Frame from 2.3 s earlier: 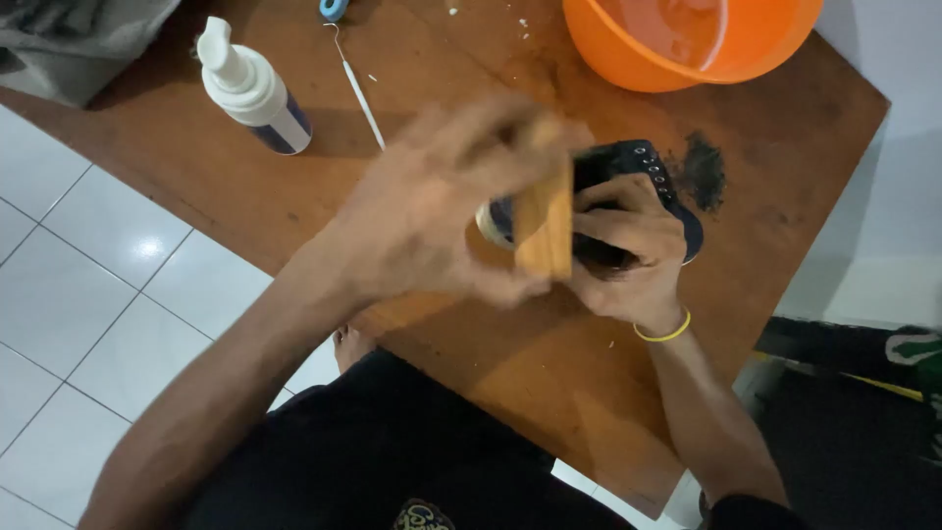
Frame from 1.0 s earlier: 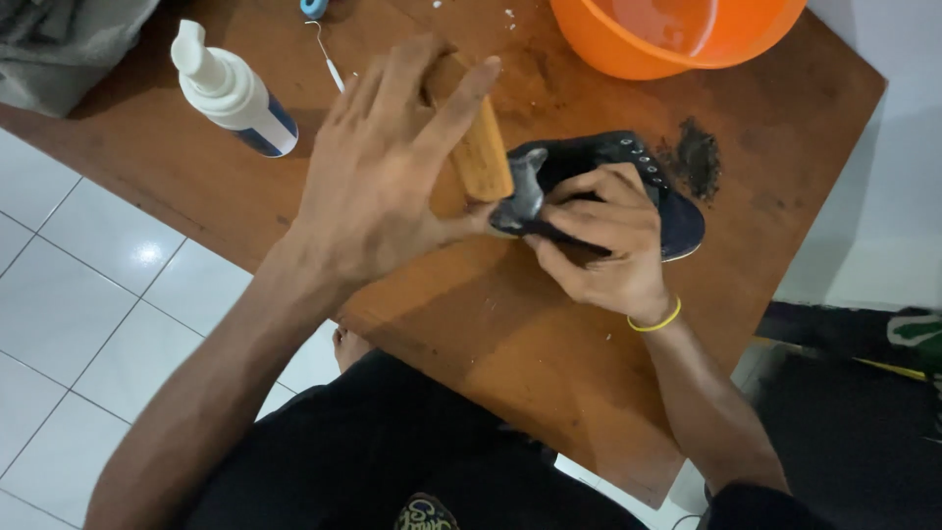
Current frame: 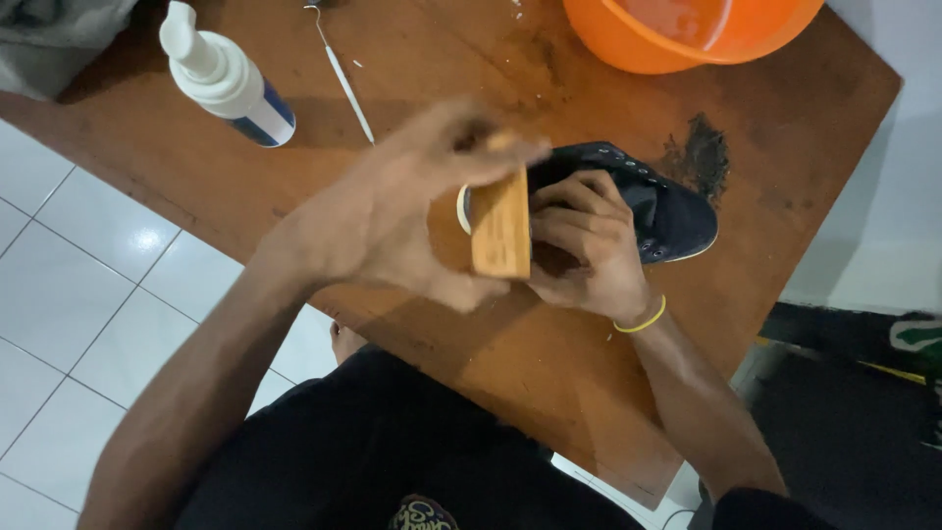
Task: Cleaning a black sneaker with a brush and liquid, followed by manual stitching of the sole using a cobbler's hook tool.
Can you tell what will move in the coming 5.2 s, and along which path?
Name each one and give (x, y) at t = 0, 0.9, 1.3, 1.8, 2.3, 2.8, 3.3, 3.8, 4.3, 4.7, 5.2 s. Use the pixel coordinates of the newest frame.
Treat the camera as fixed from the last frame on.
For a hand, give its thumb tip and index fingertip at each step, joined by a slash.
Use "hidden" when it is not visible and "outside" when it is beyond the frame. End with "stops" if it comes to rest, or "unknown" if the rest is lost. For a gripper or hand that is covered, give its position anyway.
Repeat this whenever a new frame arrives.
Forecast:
wooden scrub brush: (500, 211) (498, 225) (482, 181) (486, 196) (490, 199) (482, 200) (453, 179) (446, 176) (482, 231) (464, 171) (479, 196)
left hand: (492, 296)/(547, 156) (493, 315)/(548, 168) (502, 248)/(508, 107) (484, 259)/(528, 133) (498, 288)/(529, 138) (494, 276)/(515, 131) (478, 240)/(485, 113) (464, 243)/(466, 126) (467, 294)/(505, 211) (476, 237)/(471, 95) (499, 253)/(505, 116)
right hand: (505, 248)/(522, 234) (511, 234)/(519, 228) (508, 229)/(517, 229) (507, 232)/(519, 232) (509, 237)/(522, 231) (508, 238)/(520, 229) (507, 235)/(513, 223) (513, 231)/(512, 195) (511, 238)/(514, 197) (508, 233)/(510, 199) (511, 235)/(509, 208)

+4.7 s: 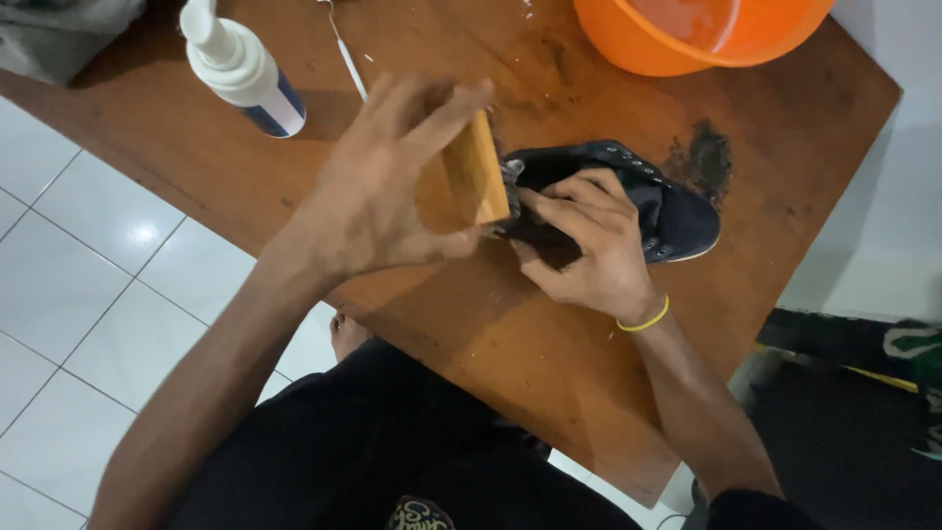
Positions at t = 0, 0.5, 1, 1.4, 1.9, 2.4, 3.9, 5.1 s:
wooden scrub brush: (478, 166) (494, 191) (498, 193) (473, 186) (467, 197) (477, 209) (460, 128) (455, 188)
black sneaker with cream sole: (606, 197) (605, 198) (604, 198) (600, 200) (593, 202) (594, 201) (588, 201) (584, 202)
left hand: (488, 233)/(489, 92) (513, 247)/(522, 114) (500, 217)/(529, 119) (489, 237)/(485, 123) (462, 258)/(473, 147) (478, 288)/(499, 151) (504, 193)/(437, 42) (467, 257)/(450, 120)
right hand: (517, 231)/(521, 197) (520, 233)/(519, 205) (530, 235)/(535, 226) (512, 233)/(519, 205) (516, 233)/(521, 201) (521, 234)/(523, 201) (517, 231)/(521, 226) (514, 232)/(528, 223)

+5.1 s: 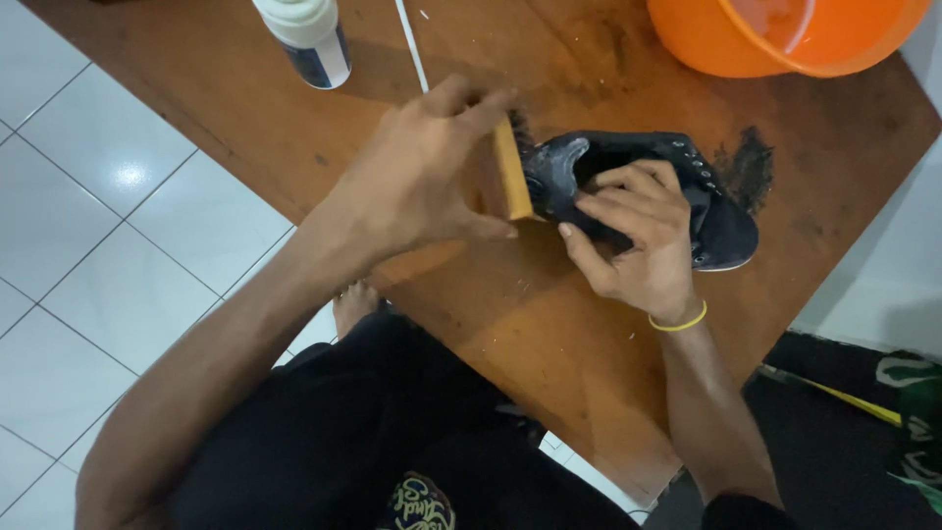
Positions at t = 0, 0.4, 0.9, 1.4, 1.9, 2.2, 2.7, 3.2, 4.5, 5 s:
wooden scrub brush: (509, 165) (532, 228) (524, 197) (493, 103) (386, 119) (362, 120) (397, 121) (411, 196) stops
black sneaker with cream sole: (640, 196) (644, 195) (645, 195) (638, 201) (624, 201) (540, 163) (578, 104) (597, 114) (591, 87) (586, 98)
white foam pump bottle: (305, 34) (305, 34) (305, 34) (305, 34) (305, 34) (305, 34) (305, 34) (305, 34) (531, 189) (556, 225)
left hand: (511, 239)/(516, 91) (511, 301)/(544, 159) (508, 267)/(535, 125) (523, 178)/(476, 15) (439, 159)/(388, 85) (422, 159)/(353, 92) (452, 187)/(367, 88) (378, 43)/outside (515, 246)/(524, 149) (582, 264)/(623, 179)
right hand: (561, 219)/(577, 211) (572, 217)/(577, 206) (567, 218)/(578, 209) (553, 221)/(578, 200) (534, 177)/(567, 168) (518, 217)/(568, 211) (575, 228)/(580, 232) (594, 246)/(609, 217) (591, 220)/(597, 201) (587, 223)/(612, 173)

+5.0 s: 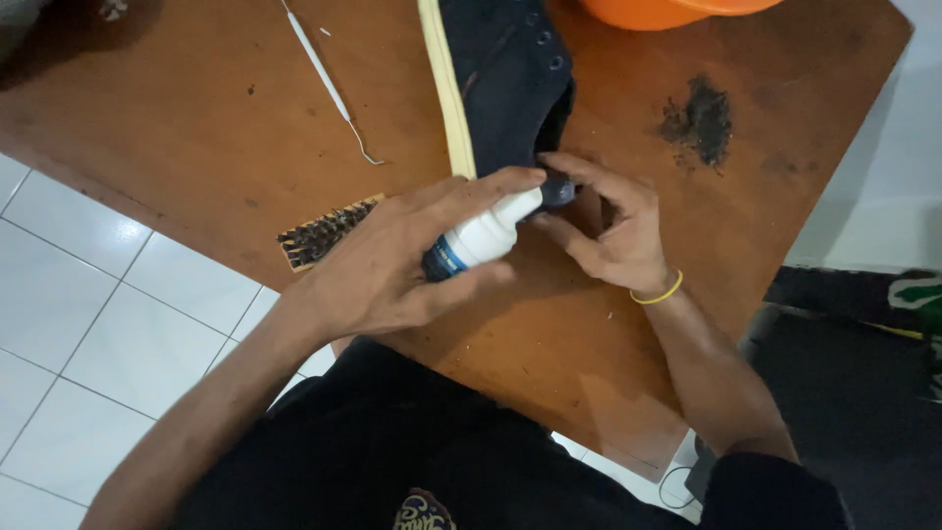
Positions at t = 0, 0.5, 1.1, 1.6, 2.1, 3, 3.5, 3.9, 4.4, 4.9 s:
wooden scrub brush: (330, 231) (330, 231) (330, 231) (330, 231) (330, 231) (330, 231) (330, 231) (330, 231) (347, 227) (330, 211)
black sneaker with cream sole: (500, 88) (494, 91) (497, 89) (516, 79) (525, 98) (504, 94) (505, 69) (503, 67) (482, 83) (480, 81)
white foam pump bottle: (474, 238) (475, 241) (472, 217) (464, 179) (455, 137) (308, 53) outside outside stops
left hand: (507, 274)/(534, 177) (520, 270)/(541, 192) (518, 239)/(528, 166) (519, 190)/(510, 118) (515, 164)/(517, 72) outside/(260, 9) outside (226, 56)/(127, 17) (323, 283)/(300, 214) (366, 241)/(332, 157)
right hand: (532, 216)/(544, 160) (527, 217)/(540, 170) (525, 219)/(534, 184) (529, 217)/(536, 171) (531, 215)/(538, 176) (536, 216)/(545, 170) (539, 215)/(541, 184) stops

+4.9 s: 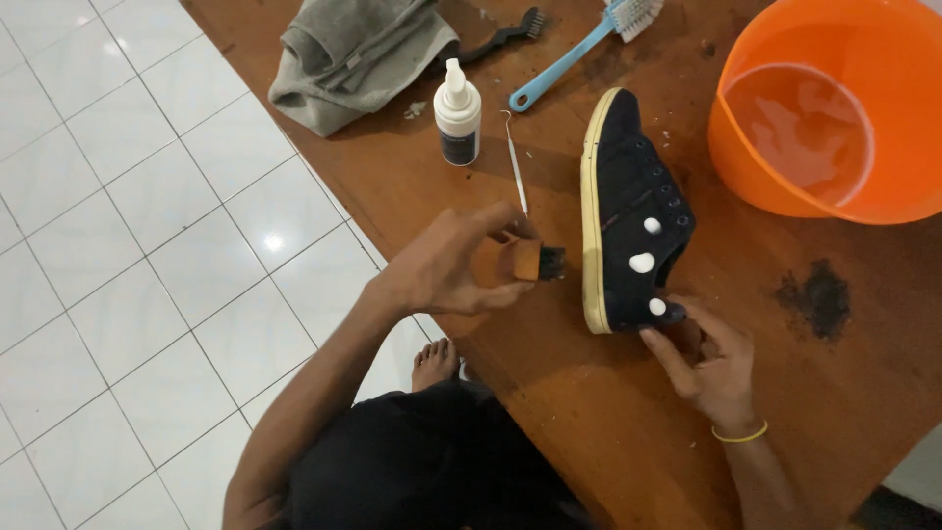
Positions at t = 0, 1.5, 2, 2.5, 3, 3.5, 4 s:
wooden scrub brush: (530, 261) hidden (882, 81) (848, 112) (806, 150) (831, 118) (794, 115)
black sneaker with cream sole: (633, 213) (633, 247) (633, 239) (644, 234) (634, 224) (604, 254) (598, 248)
left hand: (531, 290)/(532, 230) (799, 111)/(803, 124) (848, 75)/(868, 88) unknown
right hand: (641, 329)/(656, 299) (645, 331)/(653, 300) (641, 329)/(648, 304) (639, 319)/(661, 283) (637, 311)/(660, 285) (623, 363)/(629, 345) (617, 356)/(627, 335)

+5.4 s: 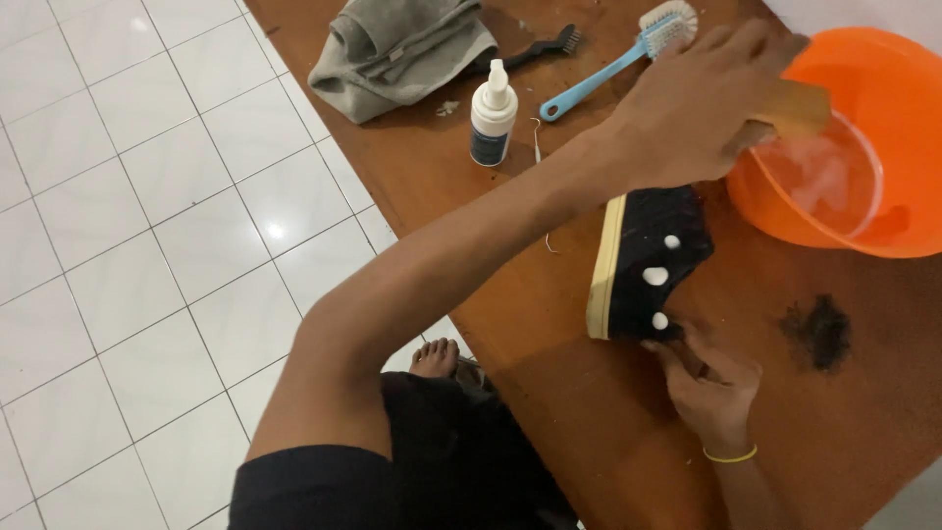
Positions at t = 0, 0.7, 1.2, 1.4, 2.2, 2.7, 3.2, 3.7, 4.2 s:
wooden scrub brush: (784, 107) (711, 69) (651, 137) (649, 161) (657, 236) (660, 207) (660, 260) (674, 271) (685, 310)
black sneaker with cream sole: (648, 243) (640, 206) (642, 221) (636, 222) (671, 168) (659, 196) (658, 182) (654, 178) (663, 179)
left hand: (763, 127)/(805, 37) (685, 91)/(700, 37) (653, 100)/(703, 120) (668, 98)/(705, 161) (658, 310)/(669, 179) (655, 288)/(673, 129) (658, 318)/(700, 200) (693, 311)/(702, 187) (703, 370)/(736, 243)
right hand: (653, 336)/(665, 328) (645, 291)/(646, 273) (651, 297)/(662, 289) (647, 293)/(666, 315) (655, 297)/(658, 290) (640, 296)/(660, 277) (653, 301)/(664, 275) (657, 306)/(662, 278) (663, 304)/(655, 305)

